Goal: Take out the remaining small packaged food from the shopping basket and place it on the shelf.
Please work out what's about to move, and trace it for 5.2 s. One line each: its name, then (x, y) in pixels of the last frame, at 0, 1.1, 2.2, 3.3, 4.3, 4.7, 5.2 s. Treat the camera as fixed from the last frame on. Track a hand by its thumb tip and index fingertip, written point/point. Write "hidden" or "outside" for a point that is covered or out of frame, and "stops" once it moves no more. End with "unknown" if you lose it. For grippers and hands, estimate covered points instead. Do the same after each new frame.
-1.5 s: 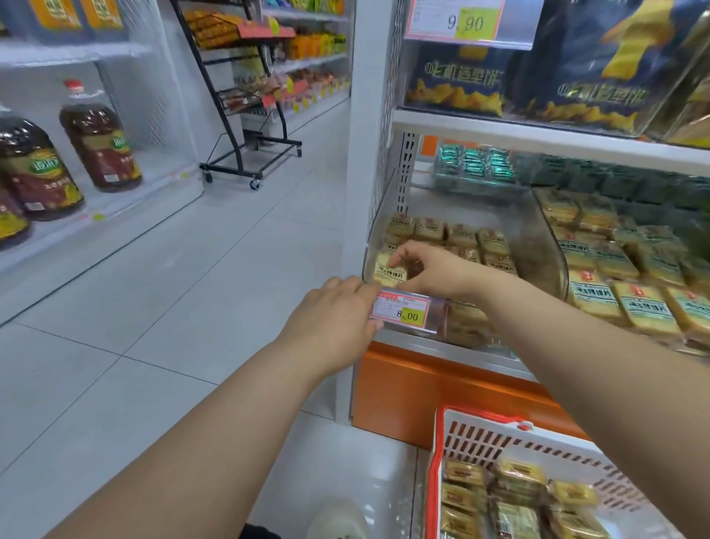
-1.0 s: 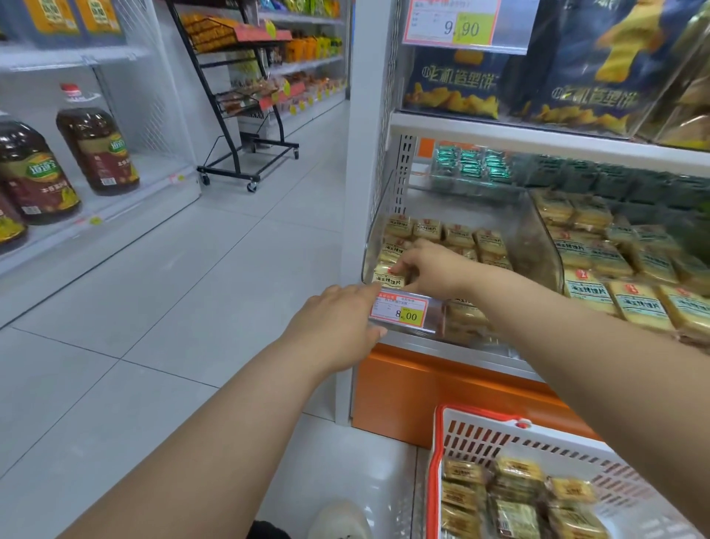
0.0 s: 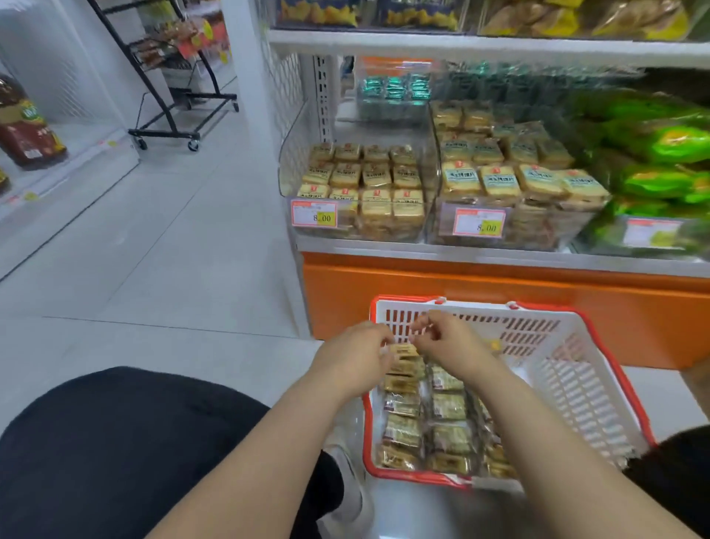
small yellow cracker packet: (405, 351) (407, 359) (394, 317) (326, 150) stops
left hand: (397, 349)/(395, 334) (387, 361)/(395, 359) (387, 306)/(377, 281) (289, 200)/(288, 182) (303, 196)/(292, 182) (303, 195)/(292, 183) (298, 200)/(289, 184)
right hand: (408, 337)/(412, 332) (418, 356)/(421, 364) (396, 353)/(416, 308) (313, 160)/(329, 139) (324, 149)/(335, 138) (316, 144)/(333, 141) (332, 152)/(342, 143)

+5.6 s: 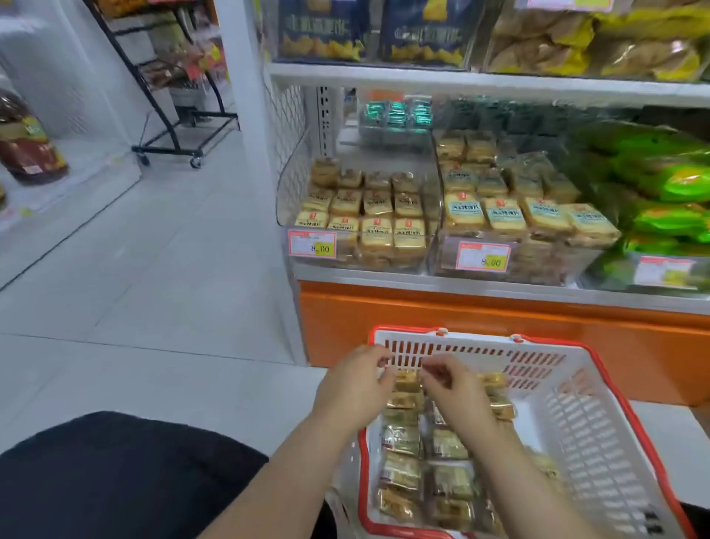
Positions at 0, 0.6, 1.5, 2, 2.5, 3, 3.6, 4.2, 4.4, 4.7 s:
small yellow cracker packet: (438, 371) (445, 382) (444, 378) (432, 356) (388, 321) (382, 245) (366, 173) (350, 169) stops
left hand: (394, 362)/(393, 348) (420, 398)/(419, 390) (437, 381)/(422, 371) (427, 343)/(428, 324) (402, 298)/(394, 280) (357, 210)/(356, 208) (343, 241)/(333, 221) (344, 243)/(333, 226) (343, 244)/(334, 224) (346, 240)/(341, 215)
right hand: (421, 373)/(419, 364) (457, 370)/(468, 378) (469, 375)/(461, 370) (442, 363)/(444, 325) (388, 358)/(407, 276) (376, 269)/(392, 219) (352, 183)/(375, 168) (330, 184)/(349, 172) (335, 182)/(362, 155) (349, 184)/(371, 162)

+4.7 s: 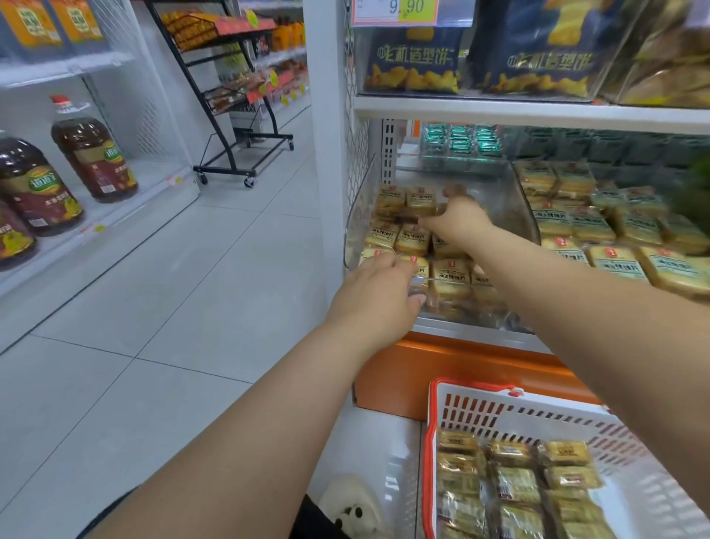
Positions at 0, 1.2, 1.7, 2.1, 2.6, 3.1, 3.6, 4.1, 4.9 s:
small yellow cracker packet: (572, 478) (567, 476) (577, 497) (559, 475) (514, 399) (477, 301) (456, 197) (447, 200) (453, 205)
left hand: (422, 289)/(414, 258) (516, 505)/(510, 483) (525, 496)/(520, 477) (565, 501)/(534, 476) (504, 388)/(502, 375) (459, 264)/(465, 264) (425, 276)/(420, 263) (423, 280)/(411, 268) (467, 343)/(462, 325)
right hand: (418, 219)/(443, 194) (593, 471)/(616, 479) (603, 496)/(609, 500) (567, 470)/(551, 450) (525, 463)/(539, 401) (465, 341)/(483, 284) (451, 189)/(467, 182) (452, 206)/(456, 192) (499, 331)/(498, 316)

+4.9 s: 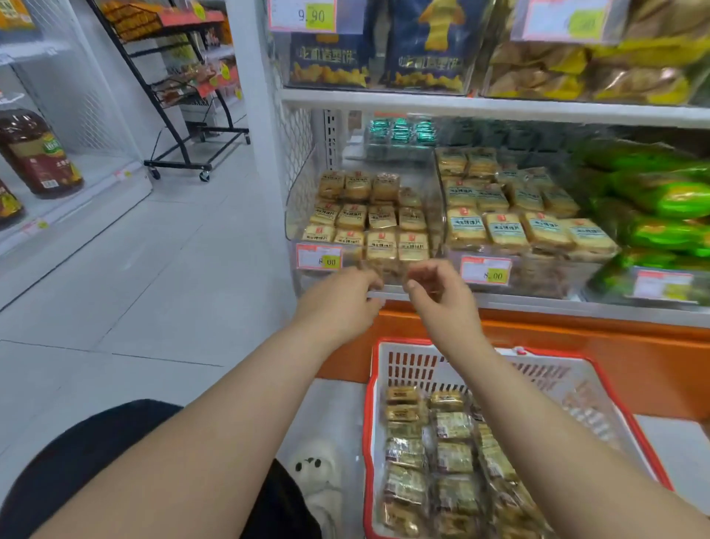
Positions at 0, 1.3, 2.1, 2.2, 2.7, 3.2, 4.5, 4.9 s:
small yellow cracker packet: hidden (486, 411) (438, 317) (431, 293) (391, 187) (417, 170) (413, 187) (413, 187)
left hand: (384, 293)/(383, 280) (449, 421)/(445, 407) (444, 340)/(423, 299) (439, 330)/(417, 267) (406, 210)/(388, 181) (422, 188)/(415, 159) (414, 381)/(422, 366) (409, 416)/(415, 407)
right hand: (409, 281)/(408, 269) (499, 415)/(493, 410) (447, 335)/(458, 317) (437, 309)/(452, 294) (440, 234)/(435, 229) (441, 238)/(435, 231) (454, 390)/(453, 394) (431, 424)/(427, 419)

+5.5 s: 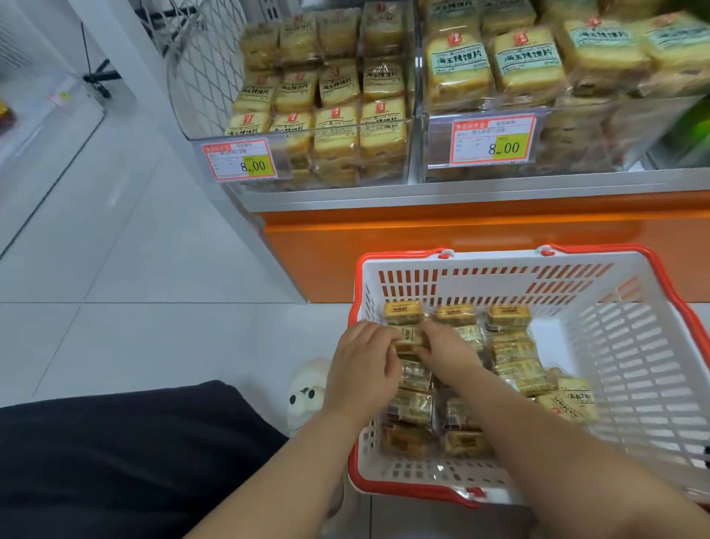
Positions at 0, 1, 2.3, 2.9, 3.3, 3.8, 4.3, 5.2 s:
small yellow cracker packet: (407, 339) (445, 280) (385, 60) stops
small yellow cracker packet: (403, 312) (403, 312) (403, 312) (403, 312) (403, 312) (403, 312) (407, 328) (415, 283)
left hand: (393, 346)/(400, 337) (439, 284)/(429, 267) (368, 59)/(362, 69) (378, 81)/(369, 49) (429, 284)/(444, 259) (406, 345)/(416, 337) (388, 309)/(397, 301) (410, 280)/(408, 250)
right hand: (416, 343)/(418, 338) (432, 312)/(458, 279) (418, 107)/(428, 55) (428, 164)/(425, 98) (462, 302)/(454, 289) (438, 332)/(438, 318) (431, 336)/(422, 309) (405, 286)/(405, 263)

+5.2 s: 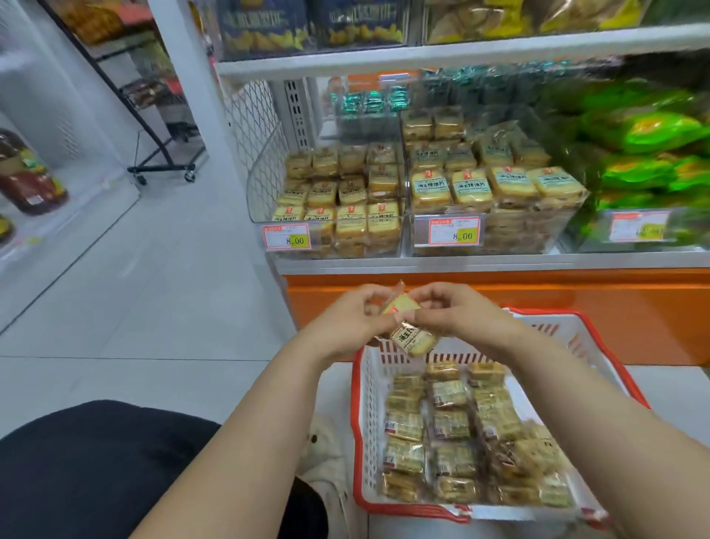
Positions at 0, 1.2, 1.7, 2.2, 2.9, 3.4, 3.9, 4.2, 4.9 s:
small yellow cracker packet: (407, 325) (354, 185) (359, 184) (349, 180) stops
small yellow cracker packet: (407, 385) (407, 385) (407, 385) (407, 385) (407, 385) (413, 385) (438, 367) (432, 337) (315, 178)
left hand: (405, 315)/(402, 296) (348, 198)/(351, 161) (358, 196)/(363, 160) (357, 200)/(363, 176) (425, 414)/(428, 410) (417, 391)/(418, 377) (454, 395)/(426, 329) (446, 366)/(429, 293) (315, 198)/(311, 148)
right hand: (401, 319)/(401, 305) (392, 178)/(390, 180) (393, 179)/(391, 182) (387, 224)/(376, 206) (469, 432)/(464, 427) (426, 415)/(431, 391) (444, 348)/(433, 357) (435, 329)/(442, 322) (350, 179)/(346, 167)

